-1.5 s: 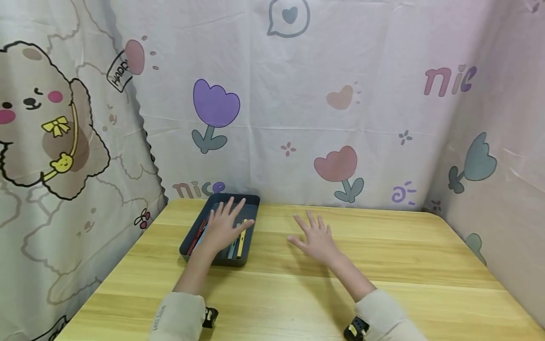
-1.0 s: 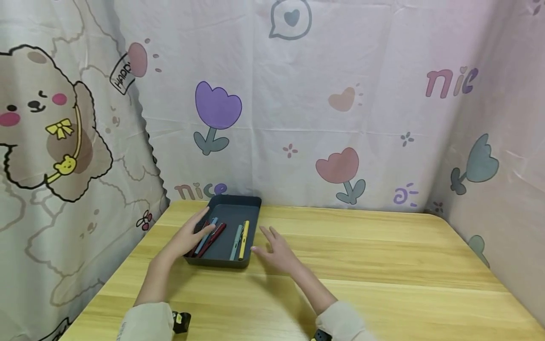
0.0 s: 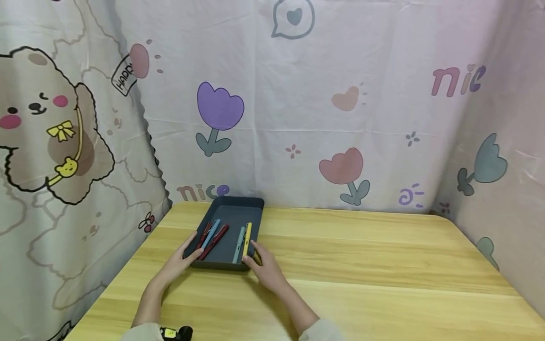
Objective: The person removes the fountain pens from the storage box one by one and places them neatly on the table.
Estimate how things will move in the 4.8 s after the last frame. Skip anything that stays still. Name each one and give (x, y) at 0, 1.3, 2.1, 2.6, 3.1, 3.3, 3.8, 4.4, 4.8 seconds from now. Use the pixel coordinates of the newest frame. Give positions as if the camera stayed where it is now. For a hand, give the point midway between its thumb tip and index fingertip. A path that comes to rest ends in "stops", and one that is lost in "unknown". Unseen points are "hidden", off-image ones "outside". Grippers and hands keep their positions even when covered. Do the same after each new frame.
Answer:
dark gray storage box: (227, 232) (237, 235) (248, 239) (254, 240) (261, 241) (264, 242) (269, 243) (278, 243) (283, 244)
right hand: (242, 250) (254, 255) (268, 259) (273, 260) (282, 262) (284, 263) (291, 264) (301, 267) (306, 268)

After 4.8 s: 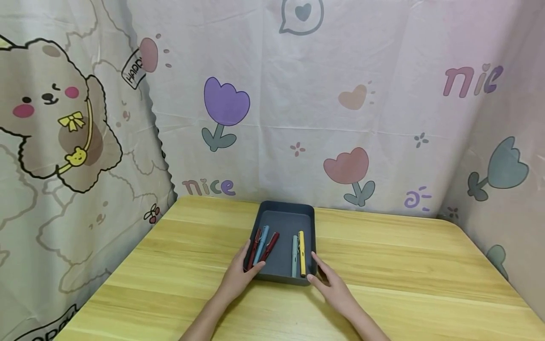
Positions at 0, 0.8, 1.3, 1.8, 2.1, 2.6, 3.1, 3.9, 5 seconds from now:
left hand: (249, 253) (259, 256) (261, 250) stops
right hand: (305, 266) (316, 270) (317, 271) (317, 269) (319, 262) (306, 243) (304, 244) (307, 250) (300, 256)

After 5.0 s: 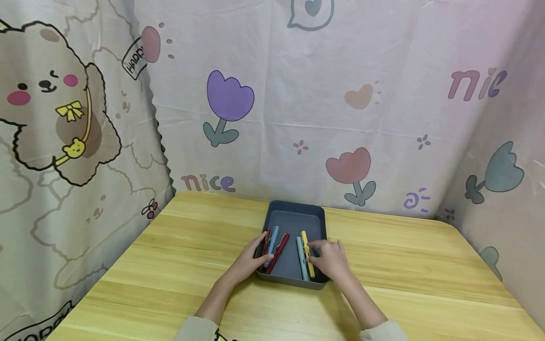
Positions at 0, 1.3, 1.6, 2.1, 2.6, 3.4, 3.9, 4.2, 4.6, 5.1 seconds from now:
yellow fountain pen: (307, 254) (297, 254) (297, 253) stops
right hand: (302, 255) (289, 256) stops

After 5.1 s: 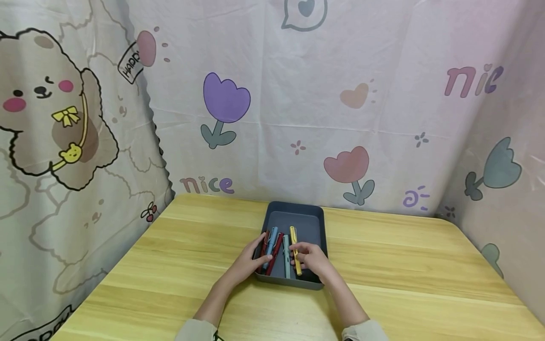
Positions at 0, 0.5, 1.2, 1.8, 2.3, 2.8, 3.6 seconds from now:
yellow fountain pen: (295, 250) (296, 249) (300, 244) (316, 240) (333, 241) (344, 248) (343, 254)
right hand: (288, 255) (287, 254) (292, 249) (309, 246) (326, 247) (339, 256) (341, 261)

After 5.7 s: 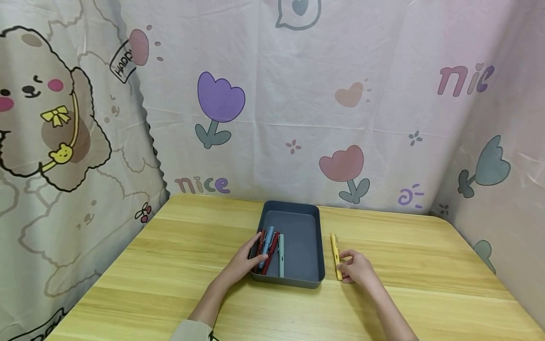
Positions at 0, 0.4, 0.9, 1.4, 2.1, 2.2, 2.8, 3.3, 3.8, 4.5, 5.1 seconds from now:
right hand: (335, 266) (335, 266) (336, 265) (334, 265) (333, 266) (333, 267) (335, 264) (324, 254) (287, 250) (271, 263) (271, 267)

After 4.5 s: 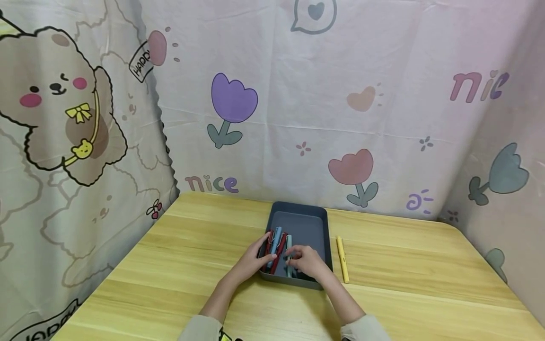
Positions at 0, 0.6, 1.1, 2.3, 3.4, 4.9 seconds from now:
pale green fountain pen: (290, 256) (291, 255) (293, 254) (297, 252) (316, 245) (355, 255)
right hand: (280, 262) (280, 266) (284, 262) (291, 256) (311, 249) (351, 260)

